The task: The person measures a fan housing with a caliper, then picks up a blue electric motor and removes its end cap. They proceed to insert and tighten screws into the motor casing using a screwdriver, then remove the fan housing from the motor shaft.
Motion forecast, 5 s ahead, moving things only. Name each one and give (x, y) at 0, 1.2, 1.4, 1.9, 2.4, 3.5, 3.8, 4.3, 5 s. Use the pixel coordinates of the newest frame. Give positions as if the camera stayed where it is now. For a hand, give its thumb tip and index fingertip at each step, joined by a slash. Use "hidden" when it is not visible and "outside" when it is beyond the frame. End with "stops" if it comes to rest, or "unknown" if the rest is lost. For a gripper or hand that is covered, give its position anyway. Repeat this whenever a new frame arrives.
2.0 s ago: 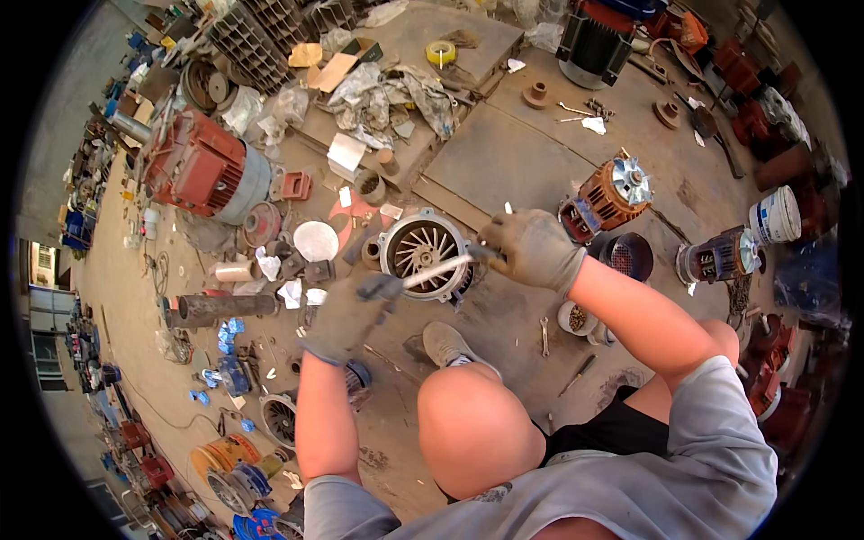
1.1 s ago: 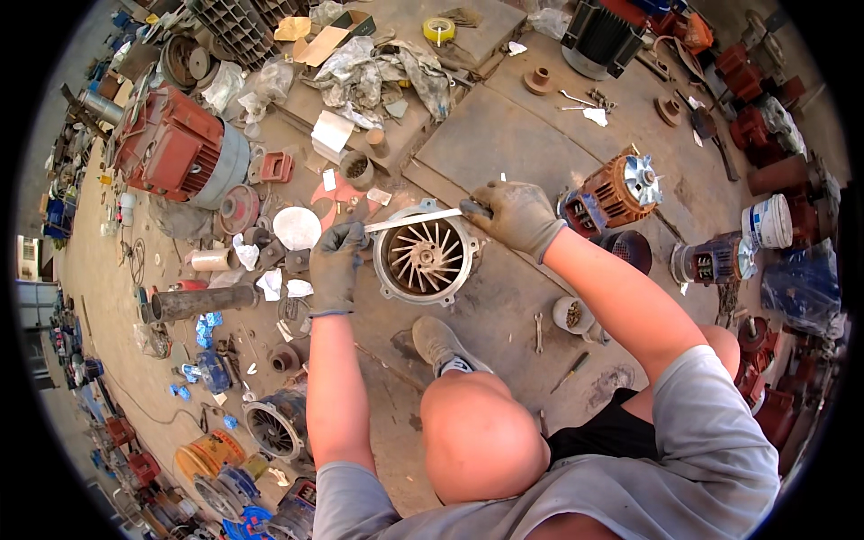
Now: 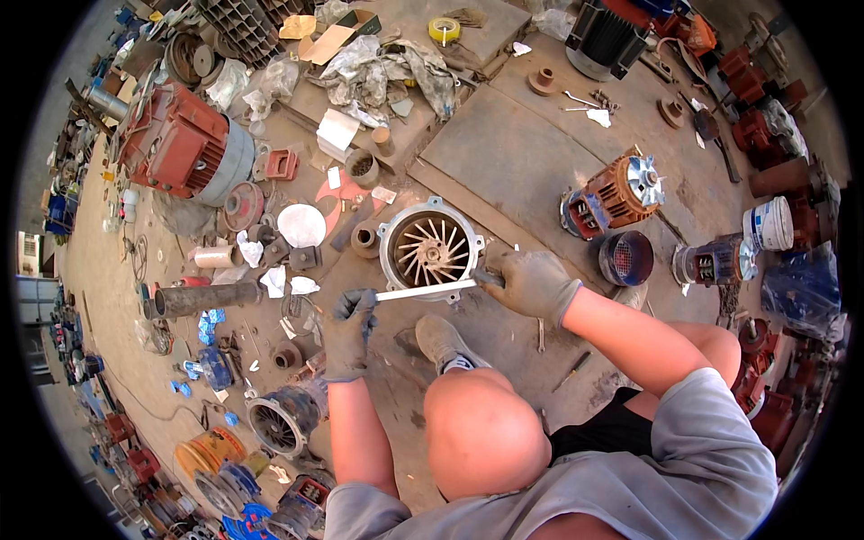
steel depth caliper: (435, 289) (420, 211) (426, 221) (523, 145) (643, 186) (622, 247) (593, 297) (576, 307) (451, 224)
blue pump motor with open impeller housing: (431, 251) (431, 251) (431, 251) (437, 251) (432, 241) (396, 268) stops
left hand: (370, 293)/(371, 295) (354, 219)/(357, 217) (358, 229)/(361, 228) (407, 223)/(371, 227) (403, 203)/(370, 212) (520, 306)/(524, 274) (486, 336)/(492, 305) (462, 331)/(483, 311) (422, 298)/(403, 271)
right hand: (484, 284)/(496, 274) (462, 203)/(481, 201) (468, 214)/(484, 208) (544, 189)/(535, 202) (639, 248)/(620, 252) (545, 307)/(523, 274) (522, 366)/(488, 322) (503, 375)/(466, 338) (445, 270)/(452, 257)

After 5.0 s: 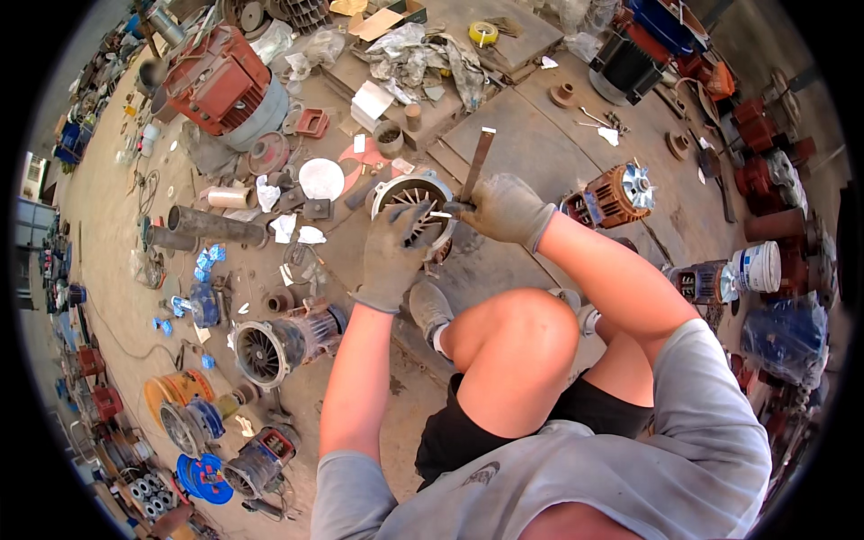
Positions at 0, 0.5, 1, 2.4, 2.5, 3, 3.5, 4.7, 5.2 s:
left hand: (435, 239)/(423, 213) (440, 256)/(434, 212) (442, 249)/(440, 208) (443, 248)/(438, 210) (442, 248)/(436, 210) (443, 253)/(438, 209) (442, 250)/(438, 208) stops
right hand: (460, 215)/(466, 209) (450, 219)/(454, 212) (456, 220)/(462, 210) (456, 222)/(465, 205) (459, 222)/(468, 205) (475, 228)/(471, 211) (478, 224)/(474, 213) (451, 212)/(464, 197) (450, 214)/(464, 200)

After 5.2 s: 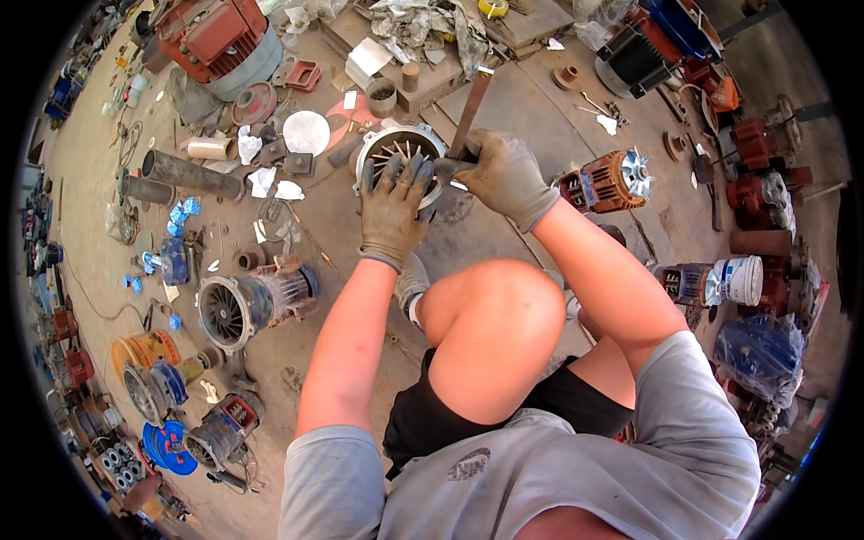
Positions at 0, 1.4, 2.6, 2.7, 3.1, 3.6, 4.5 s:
steel depth caliper: (464, 127) (467, 127) (729, 266) (730, 268) (729, 283) (731, 288) (739, 279)
left hand: (427, 208)/(427, 164) (445, 215)/(418, 158) (671, 307)/(652, 277) (670, 311)/(654, 282) (665, 319)/(652, 286) (673, 308)/(652, 286) (655, 252)/(645, 202)
right hand: (442, 169)/(459, 157) (449, 174)/(456, 159) (744, 274)/(726, 247) (743, 279)/(727, 251) (732, 296)/(725, 268) (732, 301)/(732, 274) (749, 282)/(732, 254)

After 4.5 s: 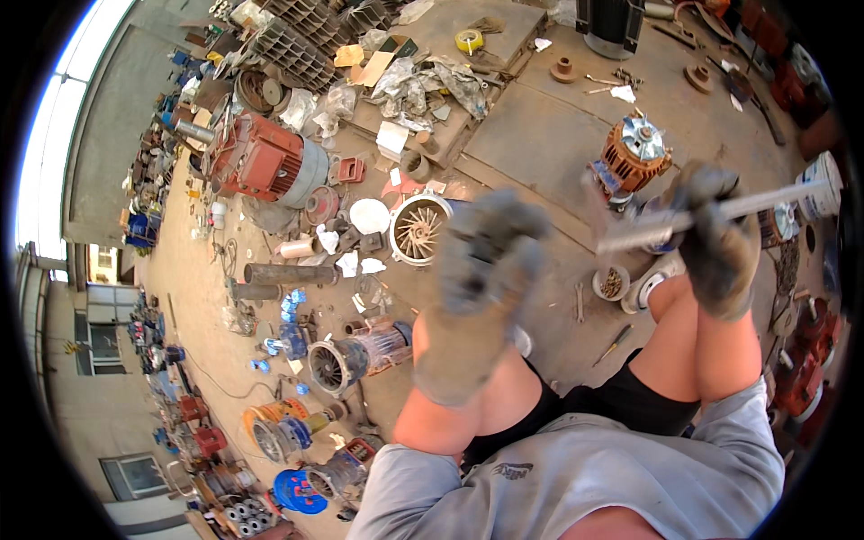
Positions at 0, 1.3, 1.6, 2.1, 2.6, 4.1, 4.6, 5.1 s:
steel depth caliper: (702, 216) (719, 163) (719, 161) (681, 156) (690, 165) (574, 241) (299, 339) (308, 344)
blue pump motor with open impeller housing: (420, 231) (436, 234) (438, 233) (436, 234) (438, 237) (425, 233) stops
left hand: (519, 246)/(507, 202) (427, 247)/(417, 215) (429, 238)/(409, 218) (430, 235)/(411, 221) (421, 248)/(408, 221) (525, 331)/(484, 289) (321, 361)/(311, 358) (322, 366)/(312, 358)
right hand: (712, 215)/(686, 188) (710, 146)/(690, 126) (690, 146)/(672, 126) (642, 148)/(625, 134) (643, 158)/(629, 140) (537, 279)/(520, 269) (533, 267)/(511, 247) (699, 161)/(682, 145)

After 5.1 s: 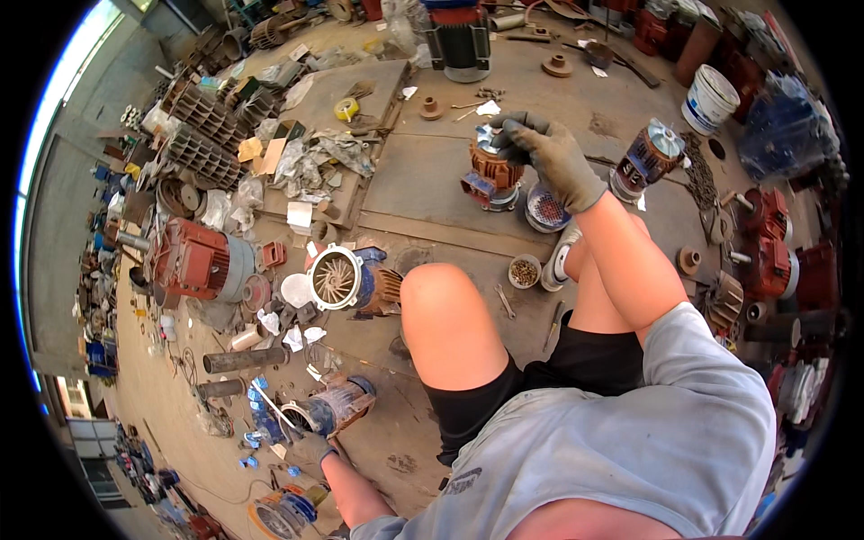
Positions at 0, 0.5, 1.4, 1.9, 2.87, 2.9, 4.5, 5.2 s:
blue perforated fan cover: (548, 207) (548, 207) (557, 208) (583, 177) (585, 177) (588, 172) (480, 141) (489, 135)
rusty perforated fan cover: hidden hidden (550, 225) (576, 194) (590, 199) stops
left hand: (298, 430)/(288, 426) (275, 406)/(270, 414) (508, 128)/(495, 122) (484, 119)/(474, 115) (489, 130)/(476, 126) (490, 130)/(477, 124) (453, 106)/(456, 113) (453, 88)/(467, 98)
right hand: (511, 128)/(495, 125) (668, 138)/(655, 134) (560, 242)/(556, 232) (580, 205)/(578, 203) (597, 199)/(596, 196) (598, 193)/(598, 190) (505, 129)/(510, 133) (509, 133)/(519, 135)

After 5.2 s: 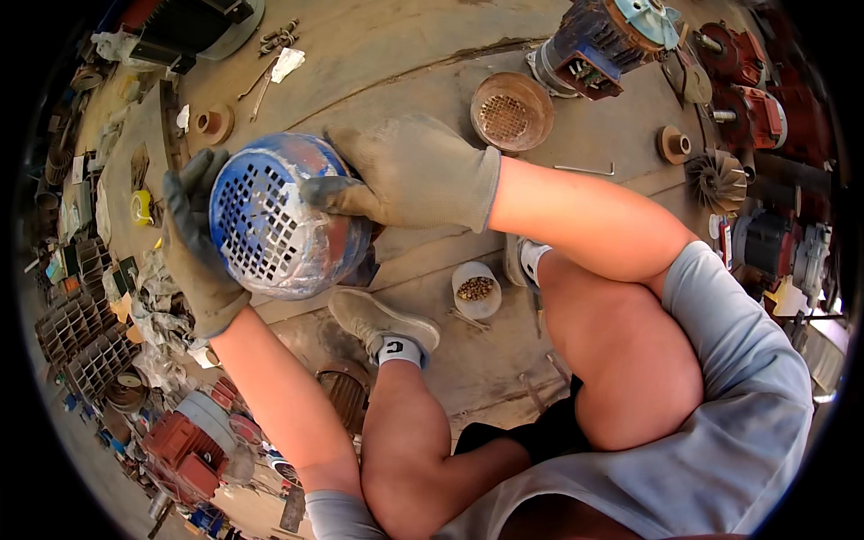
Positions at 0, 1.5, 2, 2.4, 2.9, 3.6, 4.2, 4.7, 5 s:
blue perforated fan cover: (288, 216) (311, 209) (313, 205) (314, 205) (310, 207) (299, 217) stops
left hand: (163, 186)/(208, 155) (215, 292)/(235, 250) (242, 269)/(261, 222) (221, 224)/(248, 178) (224, 226)/(246, 186) (204, 215)/(227, 188) (223, 255)/(227, 220) (211, 246)/(221, 215) (214, 252)/(217, 222)
right hand: (321, 201)/(346, 155) (375, 158)/(352, 107) (347, 132)/(338, 88) (395, 237)/(371, 129) (385, 234)/(354, 134) (373, 240)/(339, 139) (384, 233)/(335, 142) (378, 236)/(339, 147) (381, 239)/(335, 149)

